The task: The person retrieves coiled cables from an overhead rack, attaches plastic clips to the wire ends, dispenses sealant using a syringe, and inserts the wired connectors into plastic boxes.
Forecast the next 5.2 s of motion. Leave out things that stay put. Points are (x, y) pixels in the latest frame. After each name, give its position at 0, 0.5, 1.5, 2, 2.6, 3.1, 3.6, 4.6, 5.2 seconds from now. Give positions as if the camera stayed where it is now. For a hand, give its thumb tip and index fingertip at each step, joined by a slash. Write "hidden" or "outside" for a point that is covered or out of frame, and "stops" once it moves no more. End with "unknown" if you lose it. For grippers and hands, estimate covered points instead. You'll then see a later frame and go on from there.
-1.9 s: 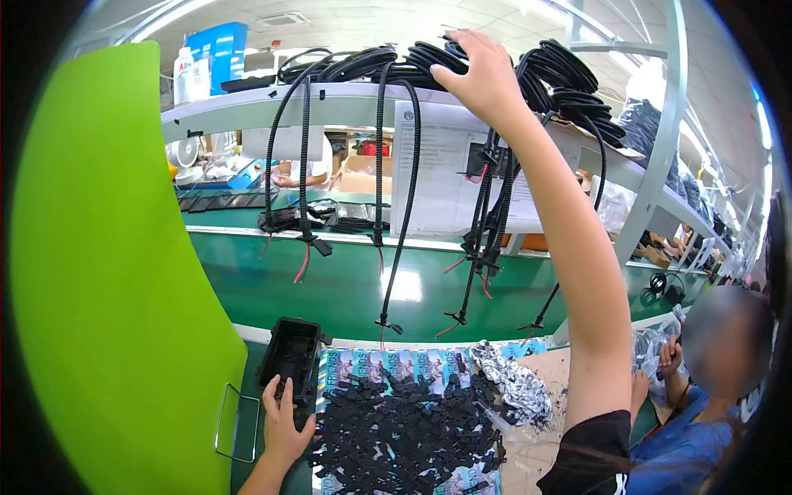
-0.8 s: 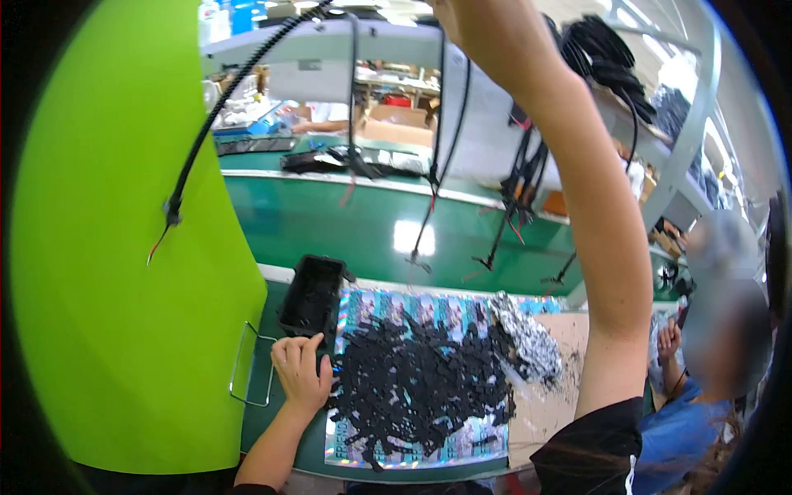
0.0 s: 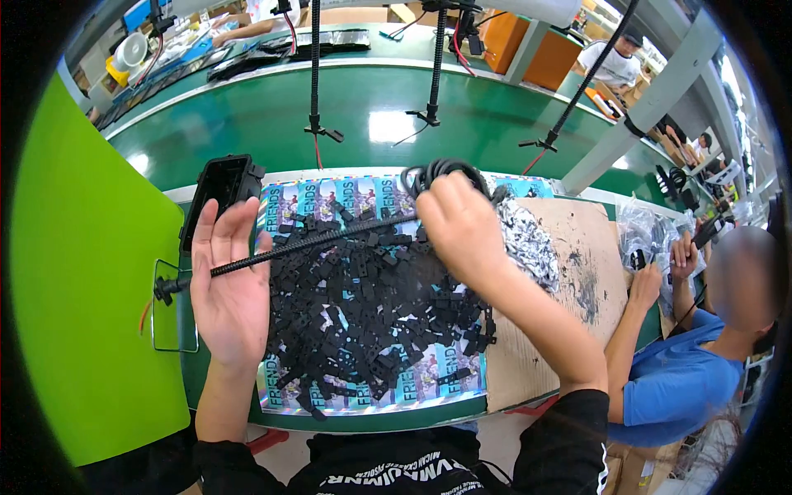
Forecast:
coiled black corrugated cable: (443, 181) (422, 207) (421, 204) (445, 206) (432, 205) (429, 201) (409, 204) (438, 217) (446, 222)
sealant syringe: (488, 285) (488, 285) (488, 285) (488, 285) (488, 285) (488, 285) (488, 285) (488, 285) (473, 305)
left hand: (193, 254)/(222, 203) (364, 256)/(368, 277) (377, 294)/(382, 274) (372, 286)/(382, 292) (384, 298)/(381, 292) (389, 301)/(371, 218) (387, 305)/(398, 235) (356, 276)/(375, 236) (352, 272)/(370, 239)
right hand: (430, 219)/(433, 213) (395, 279)/(384, 224) (416, 275)/(392, 233) (416, 288)/(397, 248) (409, 301)/(384, 261) (407, 292)/(388, 259) (404, 293)/(401, 266) (498, 324)/(489, 281) (473, 350)/(473, 315)

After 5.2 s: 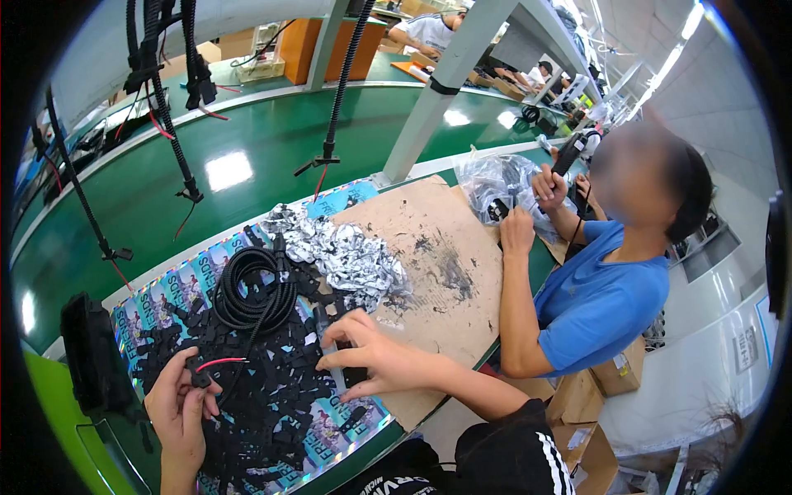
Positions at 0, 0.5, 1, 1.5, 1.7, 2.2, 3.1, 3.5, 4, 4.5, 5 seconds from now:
coiled black corrugated cable: (255, 290) (216, 298) (211, 294) (210, 295) (211, 295) (211, 293) (213, 289) (214, 290) (210, 292) (206, 300) (199, 305)
sealant syringe: (329, 349) (291, 282) (235, 334) (239, 343) (243, 344) (231, 344) (242, 342) (246, 345) (242, 340) (249, 342) (240, 355)
left hand: (193, 387)/(190, 348) (233, 408)/(221, 363) (245, 413)/(229, 364) (249, 417)/(236, 369) (250, 419)/(238, 371) (250, 418)/(238, 370) (254, 421)/(242, 379) (249, 417)/(236, 380) (237, 411)/(216, 371) (224, 402)/(204, 361) (220, 399)/(203, 360)
right hand: (349, 396)/(327, 367) (340, 155)/(331, 226) (240, 206)/(271, 270) (241, 210)/(271, 274) (245, 207)/(273, 274) (229, 218)/(266, 279) (248, 207)/(273, 272) (249, 214)/(271, 268) (248, 226)/(271, 267) (279, 219)/(283, 281) (298, 231)/(290, 323)

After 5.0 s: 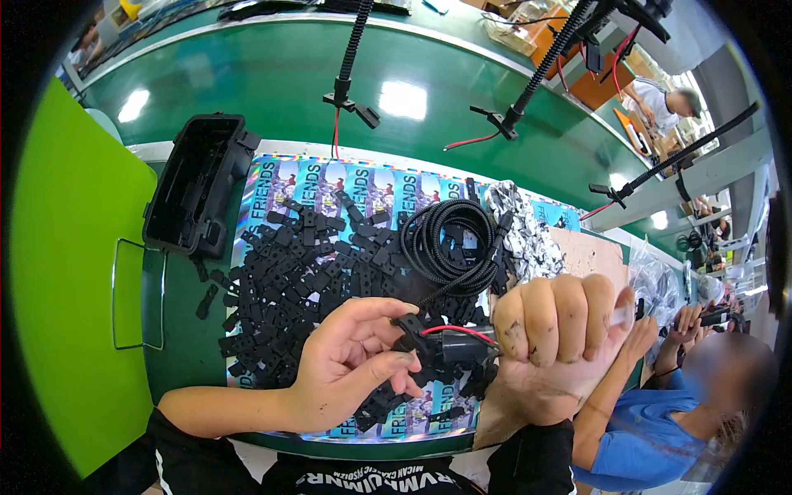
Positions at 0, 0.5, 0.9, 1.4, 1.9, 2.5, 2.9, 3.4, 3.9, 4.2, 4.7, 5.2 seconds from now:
coiled black corrugated cable: (449, 246) (434, 247) (429, 249) (424, 252) (421, 253) (419, 252) (418, 253) (423, 255) (431, 270) (439, 268) (427, 282) (476, 239)
black plastic box: (200, 186) (200, 186) (200, 186) (200, 186) (200, 186) (200, 186) (200, 186) (200, 186) (200, 186) (200, 186) (200, 186) (253, 209)
sealant syringe: (493, 340) (472, 379) (457, 385) (437, 395) (434, 400) (430, 404) (430, 406) (521, 407) (532, 312) stops
left hand: (400, 358)/(408, 305) (402, 362)/(409, 309) (404, 365)/(409, 314) (403, 366)/(411, 314) (405, 373)/(413, 323) (404, 372)/(416, 325) (406, 372)/(417, 325) (406, 376)/(419, 325) (369, 335)/(327, 302) (386, 360)/(344, 328) (220, 261)/(202, 168) (174, 259)/(201, 160)
right hand: (650, 285)/(595, 354) (658, 399)/(558, 444) (642, 442)/(534, 464) outside/(489, 494) outside outside/(473, 491) outside/(475, 493) outside/(537, 477) (513, 290)/(516, 264) (389, 371)/(368, 340) (689, 259)/(666, 225) (388, 254)/(394, 239)

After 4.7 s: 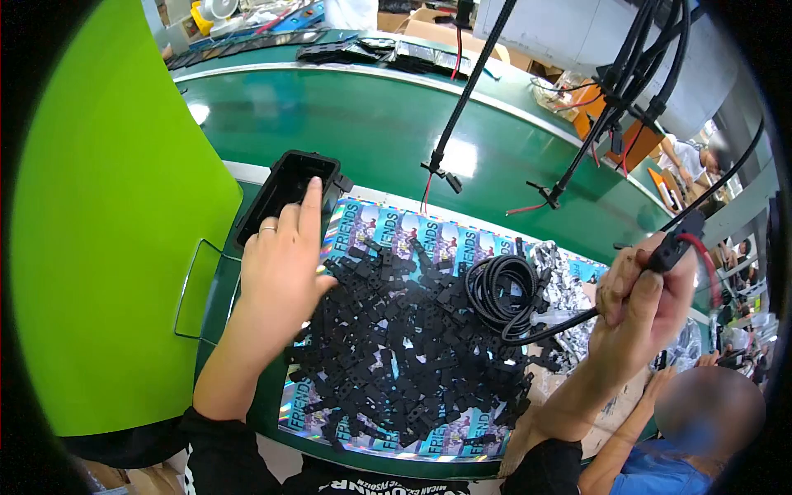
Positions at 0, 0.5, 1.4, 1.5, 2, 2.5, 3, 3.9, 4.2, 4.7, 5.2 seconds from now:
coiled black corrugated cable: (502, 295) (536, 274) (540, 281) (541, 281) (539, 283) (541, 284) (539, 290) (522, 294) (520, 289) (525, 279) (540, 274)
black plastic box: (291, 198) (368, 240) (423, 265) (425, 266) (429, 269) (439, 273) (442, 277) (447, 239) (448, 233) (462, 245) (469, 250)
left hand: (316, 277)/(316, 198) (318, 260)/(335, 194) (418, 307)/(375, 222) (412, 309)/(380, 223) (405, 299)/(387, 229) (411, 303)/(393, 233) (416, 301)/(395, 242) (410, 292)/(381, 209) (404, 297)/(377, 205) (404, 309)/(391, 217) (405, 318)/(411, 221)
right hand: (650, 273)/(646, 260) (472, 282)/(479, 270) (478, 310)/(489, 271) (480, 308)/(491, 271) (478, 305)/(494, 274) (483, 308)/(497, 273) (474, 315)/(483, 283) (443, 331)/(457, 308) (457, 323)/(459, 306) (466, 330)/(469, 294) (464, 316)/(465, 302)

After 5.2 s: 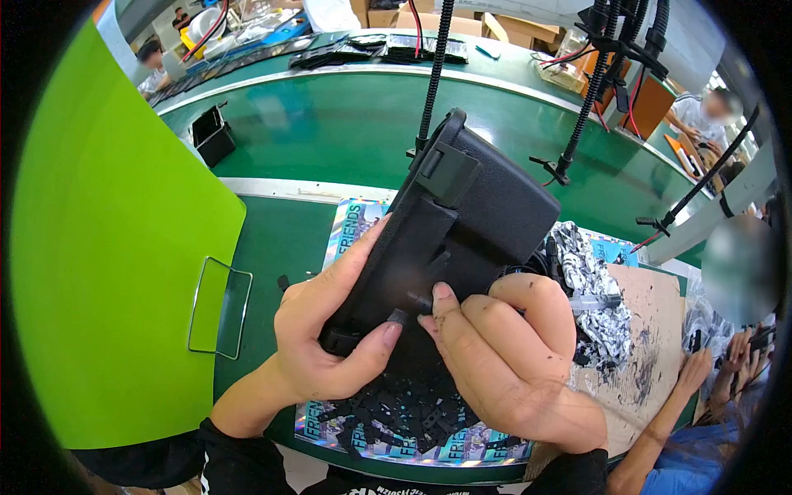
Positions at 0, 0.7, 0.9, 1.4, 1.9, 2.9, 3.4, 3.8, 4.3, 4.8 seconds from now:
coiled black corrugated cable: (540, 265) (506, 317) (516, 290) (510, 281) hidden (666, 324) stops
black plastic box: (441, 245) (432, 260) (452, 267) (412, 405) (586, 493) (687, 393) stops
left hand: (388, 326)/(379, 218) (383, 263)/(383, 220) (374, 255)/(373, 222) (203, 311)/(176, 259) (436, 465)/(470, 387) (601, 424)/(624, 391) (112, 254)/(112, 200) (144, 184)/(125, 132) unknown
right hand: (456, 320)/(452, 305) (496, 262)/(498, 255) (543, 270)/(564, 262) (523, 271)/(556, 237) unknown

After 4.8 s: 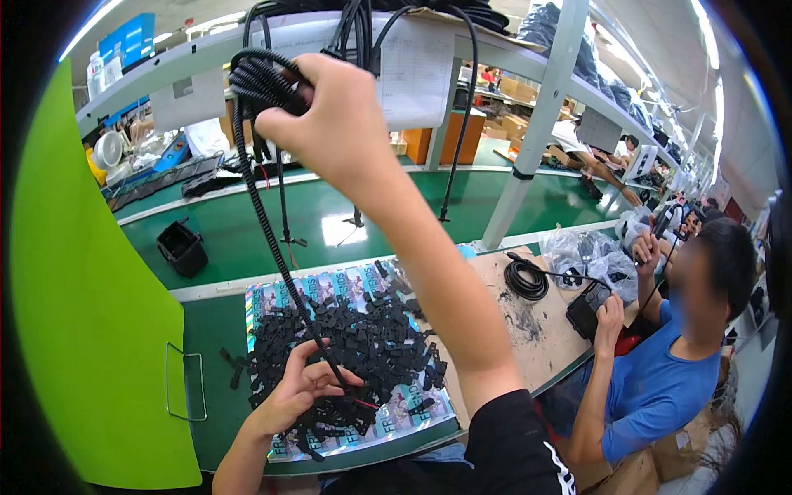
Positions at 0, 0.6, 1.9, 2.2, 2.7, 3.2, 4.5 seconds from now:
coiled black corrugated cable: (270, 84) (316, 225) (326, 288) (324, 289) (324, 289) (330, 289) (327, 295)
sealant syringe: (432, 289) (432, 289) (432, 289) (432, 289) (432, 289) (423, 278) (374, 316)
left hand: (314, 392)/(327, 340) (207, 465)/(217, 462) (351, 350)/(343, 339) (349, 352)/(347, 326) (348, 358)/(342, 326) (352, 362)/(345, 329) (359, 378)/(359, 351)
right hand: (270, 120)/(293, 102) (325, 251)/(331, 234) (351, 337)/(350, 333) (352, 345)/(344, 333) (358, 338)/(351, 328) (430, 281)/(424, 272) (386, 249)/(394, 286)

